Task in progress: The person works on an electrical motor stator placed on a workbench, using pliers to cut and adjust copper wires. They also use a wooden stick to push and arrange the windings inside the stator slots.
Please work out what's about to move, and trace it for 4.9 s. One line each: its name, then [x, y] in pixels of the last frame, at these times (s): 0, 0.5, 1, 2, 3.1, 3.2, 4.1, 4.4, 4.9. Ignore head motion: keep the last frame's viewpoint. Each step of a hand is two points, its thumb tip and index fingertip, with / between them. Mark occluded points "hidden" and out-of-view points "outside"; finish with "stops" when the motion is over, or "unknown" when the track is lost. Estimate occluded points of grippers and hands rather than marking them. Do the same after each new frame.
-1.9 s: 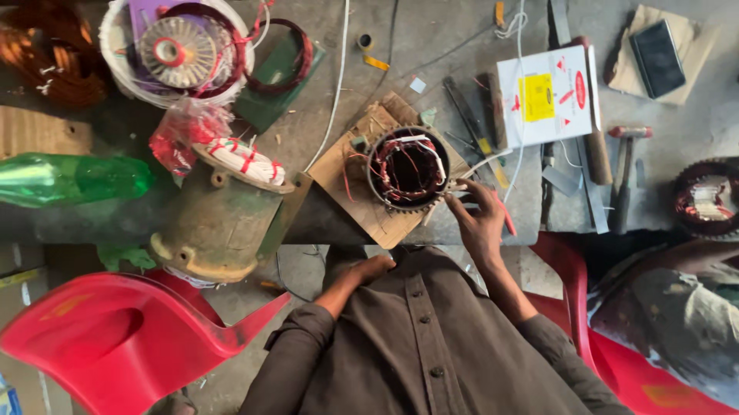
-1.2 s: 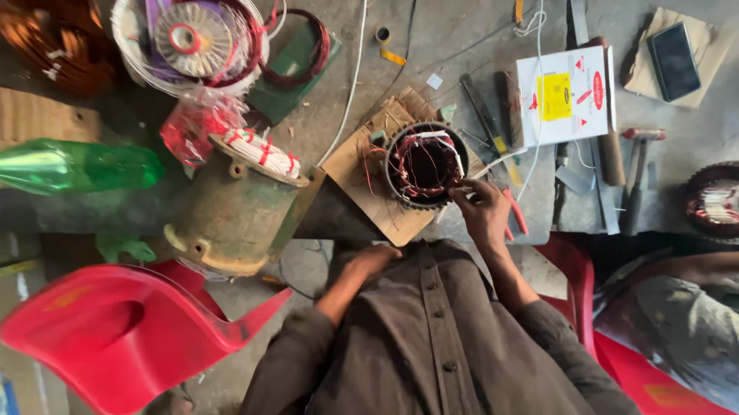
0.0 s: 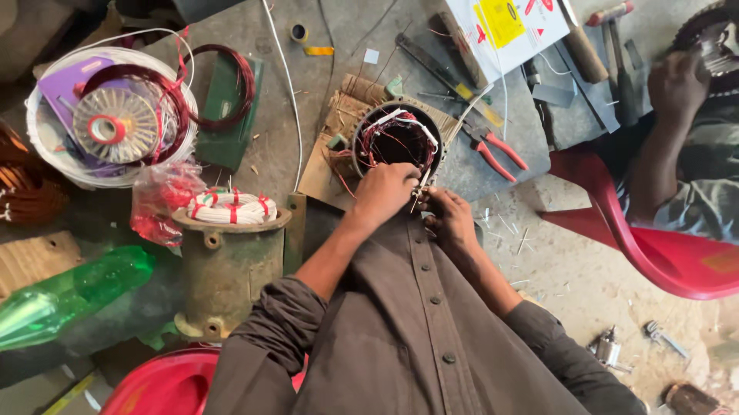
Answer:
left hand: [416, 179]/[419, 175] [428, 188]/[420, 159] [425, 188]/[419, 161] [429, 182]/[412, 164] [422, 186]/[415, 172] [420, 187]/[404, 176] [414, 184]/[397, 175] [414, 186]/[400, 176] [416, 188]/[400, 180]
right hand: [433, 188]/[426, 192] [430, 194]/[422, 194] [430, 191]/[437, 190] [436, 215]/[432, 187] [414, 221]/[408, 189] [423, 198]/[411, 196] [428, 203]/[439, 193] [411, 204]/[415, 196] [415, 210]/[421, 200]

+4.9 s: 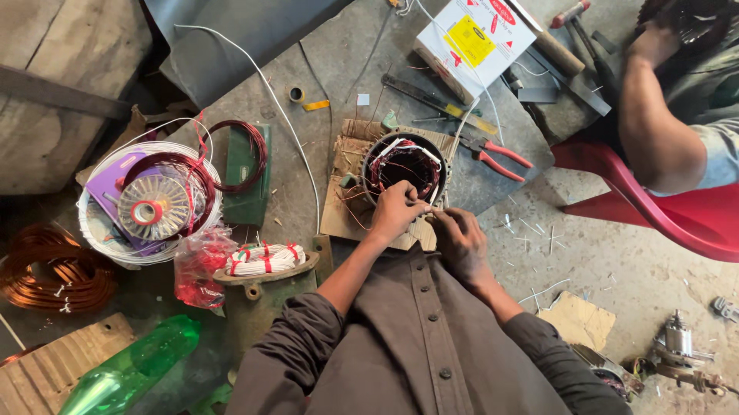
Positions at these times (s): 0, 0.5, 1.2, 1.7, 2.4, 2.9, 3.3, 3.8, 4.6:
red-handled pliers: [491, 153] [492, 153] [499, 229] [468, 252] [484, 255] [473, 250] [481, 265] [457, 239] [516, 245]
left hand: [429, 205]/[412, 201] [423, 207]/[418, 205] [426, 207]/[423, 198] [429, 206]/[420, 202] [426, 205]/[411, 200] [425, 204]/[411, 200] [433, 218]/[439, 204] [425, 194]/[432, 195] [429, 210]/[423, 192]
right hand: [432, 225]/[435, 214] [474, 189]/[484, 158] [494, 261]/[484, 248] [481, 275]/[473, 259] [503, 282]/[491, 256] [484, 277]/[476, 256] [494, 296]/[486, 269] [465, 261]/[461, 245] [500, 269]/[509, 257]

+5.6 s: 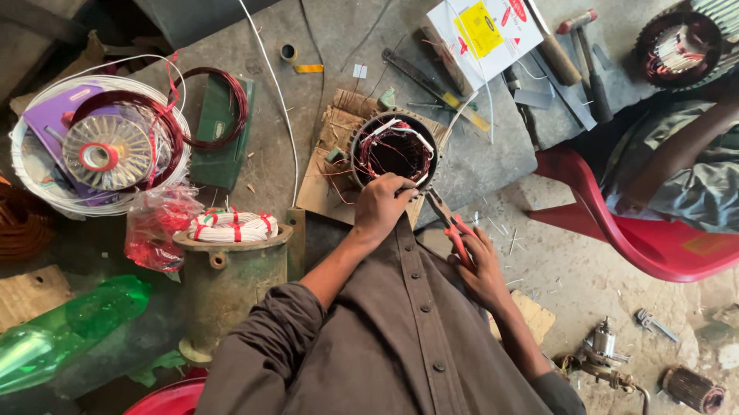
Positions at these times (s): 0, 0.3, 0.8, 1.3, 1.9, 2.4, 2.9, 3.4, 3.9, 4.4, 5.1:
red-handled pliers: [454, 227] [440, 214] [437, 213] [438, 215] [482, 188] [475, 200] [462, 189] [470, 215] [463, 208] [469, 211] [464, 220]
left hand: [415, 192]/[412, 185] [411, 190]/[407, 185] [410, 190]/[411, 184] [411, 193]/[411, 188] [418, 195]/[411, 179] [416, 187]/[419, 183] [417, 190]/[411, 184] [413, 189]/[397, 178] stops
right hand: [452, 258]/[455, 243] [443, 243]/[441, 231] [443, 241]/[442, 228] [425, 239]/[438, 229] [479, 210]/[485, 192] [487, 220]/[485, 203] [504, 206]/[477, 186] [490, 235]/[474, 217] [498, 232]/[480, 212] [505, 235]/[480, 216] [480, 250]/[472, 241]

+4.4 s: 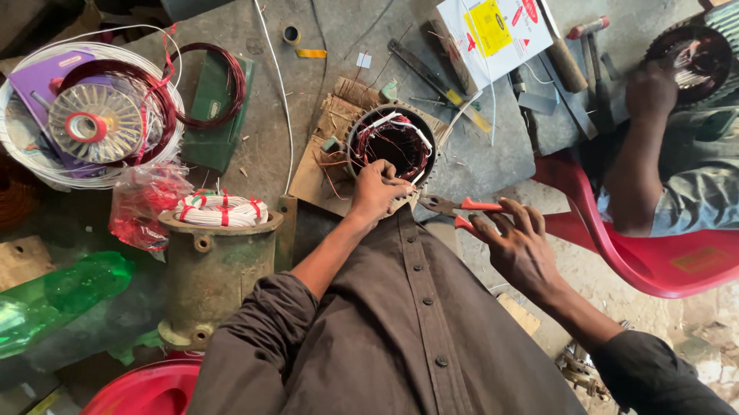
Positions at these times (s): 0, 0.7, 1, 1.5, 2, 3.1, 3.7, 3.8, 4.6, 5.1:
red-handled pliers: [463, 212] [457, 221] [466, 209] [453, 225] [489, 162] [466, 147] stops
left hand: [409, 186]/[392, 179] [411, 185]/[392, 176] [410, 184]/[391, 179] [411, 184]/[392, 180] [417, 179]/[407, 177] [405, 186]/[405, 181] [398, 189]/[401, 190] [397, 188]/[399, 189] [390, 195]/[397, 180] [404, 194]/[400, 177]
right hand: [496, 239]/[473, 218] [471, 252]/[463, 243] [495, 235]/[479, 214] [476, 252]/[466, 243] [484, 174]/[492, 173] [422, 183]/[421, 165] [430, 185]/[418, 173] [428, 190]/[414, 175] [414, 191]/[406, 180] [416, 186]/[407, 179]

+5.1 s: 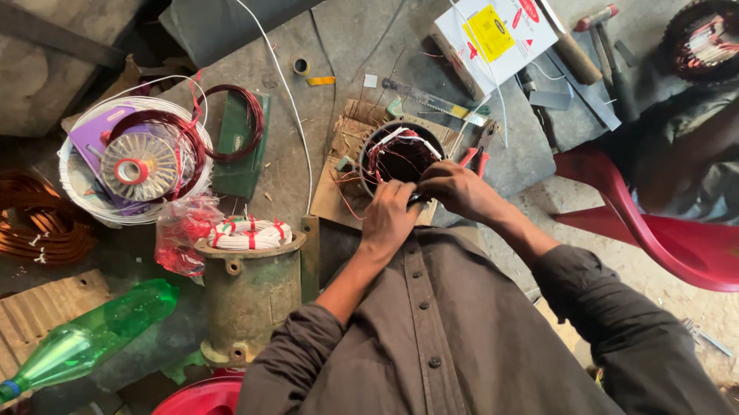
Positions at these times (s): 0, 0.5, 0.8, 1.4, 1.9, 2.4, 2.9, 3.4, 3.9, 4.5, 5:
left hand: [416, 205]/[412, 188] [414, 202]/[412, 200] [412, 199]/[414, 201] [418, 192]/[413, 195] [412, 201]/[406, 204] [405, 198]/[408, 190] [411, 205]/[410, 196] [420, 193]/[412, 196] [409, 196]/[408, 193] [412, 197]/[410, 196] [412, 201]/[408, 201]
right hand: [428, 196]/[418, 190] [428, 194]/[421, 183] [426, 195]/[420, 183] [434, 181]/[429, 174] [427, 203]/[415, 189] [429, 200]/[414, 189] [430, 198]/[416, 189] [450, 192]/[448, 179] [434, 194]/[419, 185] [427, 197]/[421, 188] [426, 198]/[419, 189]

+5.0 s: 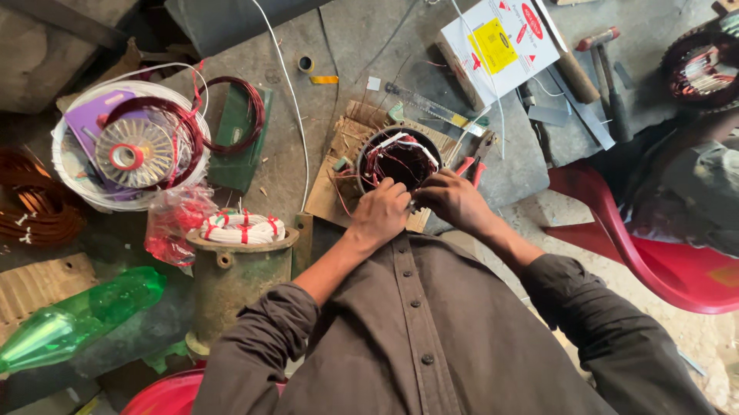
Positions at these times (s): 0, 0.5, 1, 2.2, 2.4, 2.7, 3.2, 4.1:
left hand: [407, 206]/[402, 205] [408, 205]/[405, 205] [414, 211]/[402, 206] [402, 212]/[402, 209] [404, 207]/[401, 202] [395, 210]/[398, 203] [399, 238]/[396, 230] [483, 255]/[489, 253]
right hand: [421, 204]/[414, 195] [431, 197]/[430, 193] [425, 203]/[412, 196] [424, 207]/[412, 205] [422, 204]/[413, 203] [414, 199]/[419, 192] [445, 197]/[460, 193] [556, 294]/[553, 300]

